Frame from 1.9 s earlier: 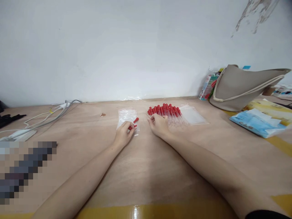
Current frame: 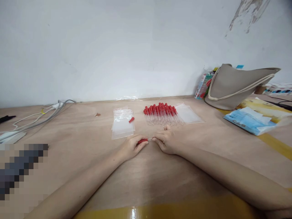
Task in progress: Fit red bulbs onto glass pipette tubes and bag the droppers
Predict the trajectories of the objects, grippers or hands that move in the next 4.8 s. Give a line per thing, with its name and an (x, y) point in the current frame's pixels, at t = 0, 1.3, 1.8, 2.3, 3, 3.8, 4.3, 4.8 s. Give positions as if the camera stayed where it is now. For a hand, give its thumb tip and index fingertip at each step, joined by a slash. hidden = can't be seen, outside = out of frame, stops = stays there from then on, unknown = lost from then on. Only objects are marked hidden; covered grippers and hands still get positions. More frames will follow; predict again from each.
red rubber bulb: (143, 141) (157, 108) hidden hidden hidden hidden hidden hidden
red rubber bulb: (131, 120) (131, 120) (127, 125) (129, 126) (142, 135) (142, 140) (142, 141) (143, 128)
glass pipette tube: hidden hidden hidden (140, 126) (153, 135) (150, 138) (149, 140) (151, 131)
left hand: (147, 142)/(149, 140) (132, 128)/(134, 124) (128, 125)/(127, 127) (130, 128)/(131, 125) (144, 138)/(145, 136) (146, 142)/(146, 141) (146, 142)/(146, 142) (139, 133)/(139, 128)
right hand: (155, 139)/(155, 142) (155, 109)/(156, 114) (145, 115)/(149, 117) (144, 127)/(146, 128) (157, 135)/(158, 137) (155, 137)/(154, 139) (152, 138)/(154, 143) (154, 133)/(152, 134)

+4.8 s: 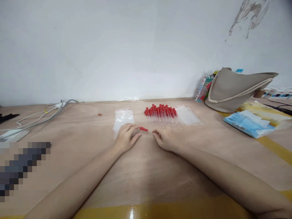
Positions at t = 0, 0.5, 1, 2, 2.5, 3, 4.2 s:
red rubber bulb: (144, 129) (171, 110) hidden hidden hidden hidden hidden
clear zip bag: (124, 120) (124, 120) (125, 120) (150, 147) (153, 151) (149, 151) hidden
left hand: (140, 134)/(140, 128) (135, 130)/(130, 123) (130, 128)/(130, 124) (142, 146)/(148, 141) (144, 153)/(153, 145) (145, 153)/(149, 137) unknown
right hand: (155, 133)/(153, 134) (170, 111)/(171, 116) (166, 112)/(169, 116) (167, 138)/(164, 131) (162, 143)/(164, 142) (166, 155)/(157, 145) (162, 106)/(162, 105)

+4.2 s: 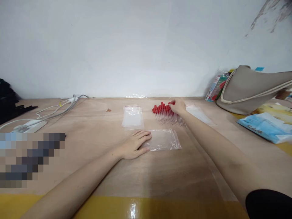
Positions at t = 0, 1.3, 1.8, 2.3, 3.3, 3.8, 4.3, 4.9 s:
red-bulb glass dropper: (172, 104) (172, 136) (164, 142) (164, 140) (164, 140) (164, 143) stops
red-bulb glass dropper: hidden hidden hidden (171, 105) (184, 129) (175, 135) (165, 139) (165, 140)
right hand: (171, 104)/(170, 104) (179, 137)/(179, 135) (173, 139)/(173, 143) (170, 105)/(169, 105) (188, 124)/(191, 126) (177, 136)/(178, 135) (178, 122)/(176, 121) (172, 101)/(170, 102)

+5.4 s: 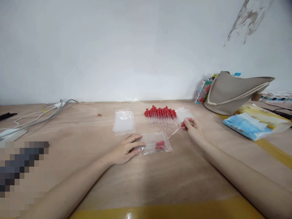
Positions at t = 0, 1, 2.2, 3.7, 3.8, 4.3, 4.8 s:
red-bulb glass dropper: (181, 127) (155, 141) stops
red-bulb glass dropper: hidden hidden (170, 107) (155, 140) stops
red-bulb glass dropper: hidden hidden hidden hidden hidden (165, 107) (180, 127)
right hand: (183, 118)/(185, 119) (165, 141)/(162, 139) (168, 104)/(169, 104) (168, 121)/(167, 120) (168, 115)/(167, 113) (163, 108)/(164, 107) (182, 120)/(186, 123)

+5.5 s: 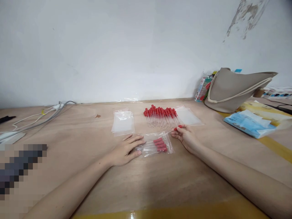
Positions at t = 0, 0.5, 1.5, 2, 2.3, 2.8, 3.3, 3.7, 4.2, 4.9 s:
clear zip bag: (156, 144) (156, 144) (156, 143) (156, 144) (158, 144) (149, 132) (135, 127) stops
red-bulb glass dropper: (159, 150) (159, 150) (159, 149) (159, 150) (160, 151) (148, 138) hidden hidden hidden hidden
red-bulb glass dropper: (158, 147) (158, 147) (158, 146) (157, 147) (159, 148) (149, 135) hidden hidden hidden hidden
red-bulb glass dropper: (156, 144) (156, 144) (156, 143) (157, 144) (159, 145) (150, 132) hidden hidden hidden hidden
red-bulb glass dropper: (154, 141) (154, 141) (155, 140) (155, 141) (157, 142) (150, 129) hidden hidden hidden hidden
red-bulb glass dropper: (175, 130) (160, 138) (154, 137) (155, 138) (156, 139) (151, 126) hidden hidden hidden hidden
clear zip bag: (123, 122) (123, 122) (123, 122) (123, 122) (123, 122) (122, 121) (121, 118) (146, 142) (153, 145) (156, 146)
red-bulb glass dropper: hidden hidden hidden hidden hidden hidden hidden hidden (161, 112) (180, 126)
right hand: (175, 127)/(180, 127) (164, 138)/(167, 136) (163, 139)/(162, 131) (162, 143)/(161, 132) (165, 142)/(164, 140) (158, 129)/(159, 130) (138, 132)/(137, 128) (165, 126)/(165, 128) (163, 114)/(163, 114) (176, 126)/(183, 119)

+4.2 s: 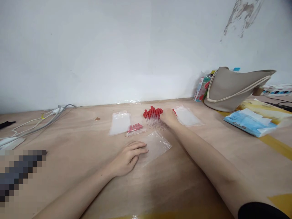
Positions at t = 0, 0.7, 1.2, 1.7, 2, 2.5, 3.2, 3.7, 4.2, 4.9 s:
clear zip bag: (153, 148) (156, 148) (155, 148) (158, 146) (157, 147) (158, 146) (159, 144) (160, 143) stops
red-bulb glass dropper: (161, 113) (180, 126) (169, 138) (159, 143) (157, 145) (157, 143) (159, 144) stops
red-bulb glass dropper: hidden hidden hidden hidden hidden hidden (167, 105) (180, 125) (165, 138) (159, 140)
left hand: (139, 155)/(150, 151) (145, 156)/(151, 146) (145, 156)/(151, 145) (146, 155)/(153, 145) (145, 153)/(153, 144) (145, 148)/(149, 144) (145, 148)/(150, 142) (146, 149)/(151, 141) (147, 150)/(151, 138) (147, 150)/(150, 137)
right hand: (163, 115)/(162, 115) (176, 127)/(182, 119) (172, 140)/(172, 137) (164, 145)/(161, 143) (164, 145)/(167, 146) (168, 119)/(166, 119) (166, 104)/(166, 103) (182, 120)/(184, 120) (171, 138)/(172, 136) (169, 138)/(165, 135)

